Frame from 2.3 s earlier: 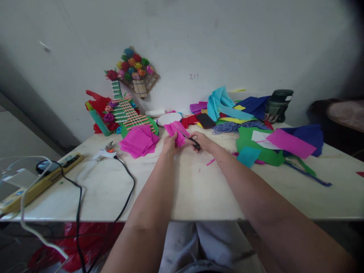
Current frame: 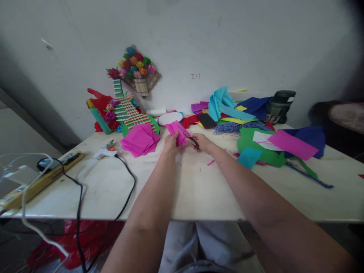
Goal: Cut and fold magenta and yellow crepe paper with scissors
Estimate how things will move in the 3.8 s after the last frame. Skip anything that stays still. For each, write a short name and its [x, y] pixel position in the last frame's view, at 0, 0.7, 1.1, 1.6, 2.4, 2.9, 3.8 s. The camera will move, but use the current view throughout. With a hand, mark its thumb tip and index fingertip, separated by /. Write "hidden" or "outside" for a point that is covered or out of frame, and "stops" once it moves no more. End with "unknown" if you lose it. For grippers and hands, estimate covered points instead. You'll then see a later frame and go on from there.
left hand: [179, 130]/[178, 131] [182, 128]/[182, 131] [181, 128]/[181, 130] [183, 129]/[182, 131] [186, 131]/[184, 132] stops

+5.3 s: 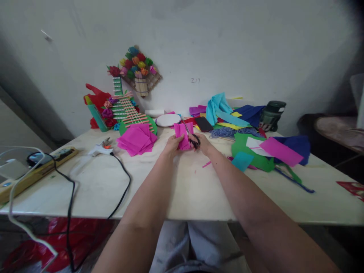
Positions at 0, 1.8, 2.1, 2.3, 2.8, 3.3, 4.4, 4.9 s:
black-handled scissors: [192, 138] [193, 136] [197, 134] [198, 136] [207, 137] [215, 140] stops
left hand: [186, 135]/[185, 136] [187, 135]/[186, 135] [183, 134]/[182, 135] [181, 134]/[180, 134] [180, 133]/[178, 134] [185, 135]/[184, 135] [187, 136]/[186, 135] [183, 139]/[183, 133]
right hand: [189, 135]/[190, 140] [189, 134]/[190, 138] [193, 133]/[194, 134] [198, 139]/[200, 139] [208, 142]/[211, 140] [190, 133]/[189, 140] [188, 138]/[189, 139] [190, 137]/[189, 139]

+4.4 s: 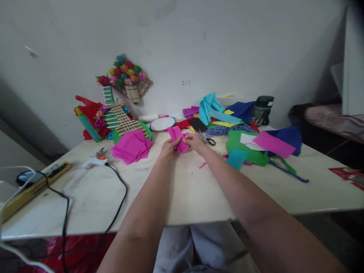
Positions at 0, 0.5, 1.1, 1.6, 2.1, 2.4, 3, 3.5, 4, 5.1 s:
left hand: [181, 138]/[180, 138] [177, 142]/[178, 136] [180, 140]/[179, 137] [176, 144]/[176, 141] [173, 138]/[174, 138] [177, 140]/[174, 140] stops
right hand: [182, 140]/[184, 142] [185, 139]/[184, 141] [183, 140]/[185, 142] [186, 137]/[188, 139] [188, 137]/[189, 139] [187, 137]/[189, 139] [187, 136]/[189, 137] [188, 136]/[189, 137] [189, 134]/[188, 127] [188, 135]/[190, 138]

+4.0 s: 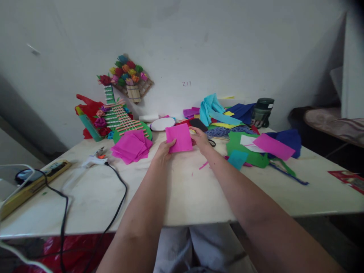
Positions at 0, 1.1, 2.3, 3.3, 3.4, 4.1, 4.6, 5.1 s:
right hand: [189, 135]/[189, 128] [188, 136]/[190, 138] stops

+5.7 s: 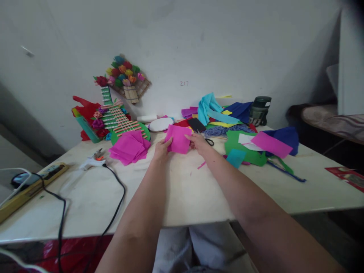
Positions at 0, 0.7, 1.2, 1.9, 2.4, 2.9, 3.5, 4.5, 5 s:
folded magenta crepe paper sheet: [179, 139] [180, 141] [181, 143] [186, 149] [190, 156] [184, 148] [183, 147] [179, 146] [177, 147]
left hand: [173, 138]/[173, 138] [175, 139]/[175, 140] [176, 141]/[176, 142] [180, 146]/[180, 146] [185, 150]/[184, 150] [178, 140]/[177, 140] [178, 139]/[177, 140] [175, 138]/[174, 139] [173, 139]/[172, 140]
right hand: [185, 136]/[186, 137] [188, 135]/[189, 136] [189, 138]/[190, 139] [192, 137]/[191, 134] [187, 146]/[187, 144] [186, 139]/[187, 137] [186, 139]/[186, 137] [188, 137]/[188, 139] [201, 142]/[202, 140]

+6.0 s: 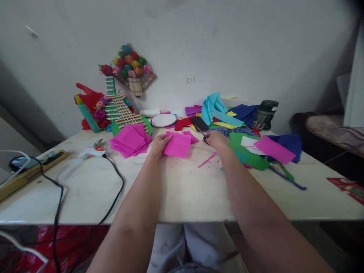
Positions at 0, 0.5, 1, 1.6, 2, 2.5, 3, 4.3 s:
black-handled scissors: [205, 136] [202, 138] [203, 144] [201, 144] stops
right hand: [205, 140]/[205, 138] [200, 140]/[199, 144] [200, 144]/[199, 147] [198, 148]/[196, 148] stops

